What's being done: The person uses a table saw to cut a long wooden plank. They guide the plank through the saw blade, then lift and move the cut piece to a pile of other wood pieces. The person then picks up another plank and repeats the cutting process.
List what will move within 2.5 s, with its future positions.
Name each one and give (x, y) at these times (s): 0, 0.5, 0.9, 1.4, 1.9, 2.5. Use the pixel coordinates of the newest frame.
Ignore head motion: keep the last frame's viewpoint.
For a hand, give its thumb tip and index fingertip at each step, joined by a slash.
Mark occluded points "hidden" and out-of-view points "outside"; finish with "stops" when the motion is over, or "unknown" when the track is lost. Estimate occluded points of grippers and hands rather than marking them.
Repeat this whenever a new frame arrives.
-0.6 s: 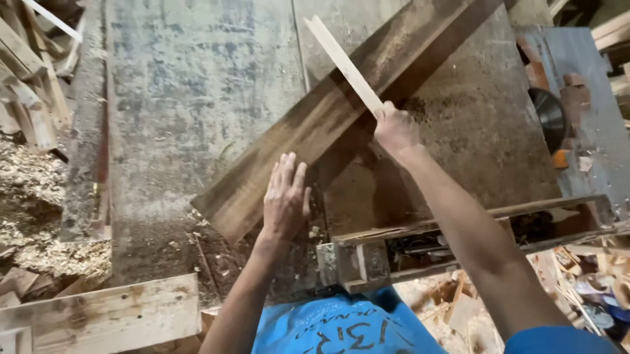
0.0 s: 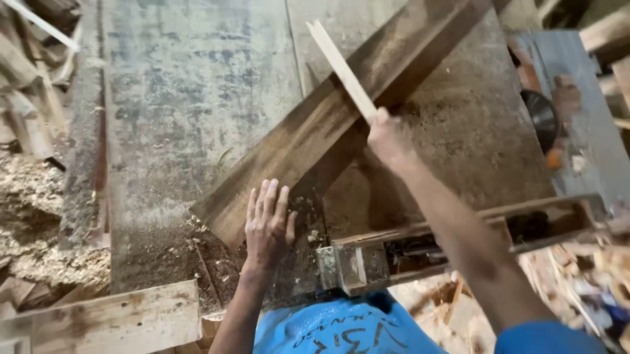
thin pale wooden stick: (344, 73) (255, 161) (324, 104) (330, 101) (311, 120) (329, 100)
left hand: (295, 211)/(286, 189) (298, 223)/(290, 210) (304, 214)/(290, 194) (309, 205)/(298, 176) stops
right hand: (367, 120)/(374, 127) (317, 185)/(322, 185) (360, 147)/(373, 152) (383, 126)/(382, 129) (360, 160)/(363, 166) (379, 128)/(383, 118)

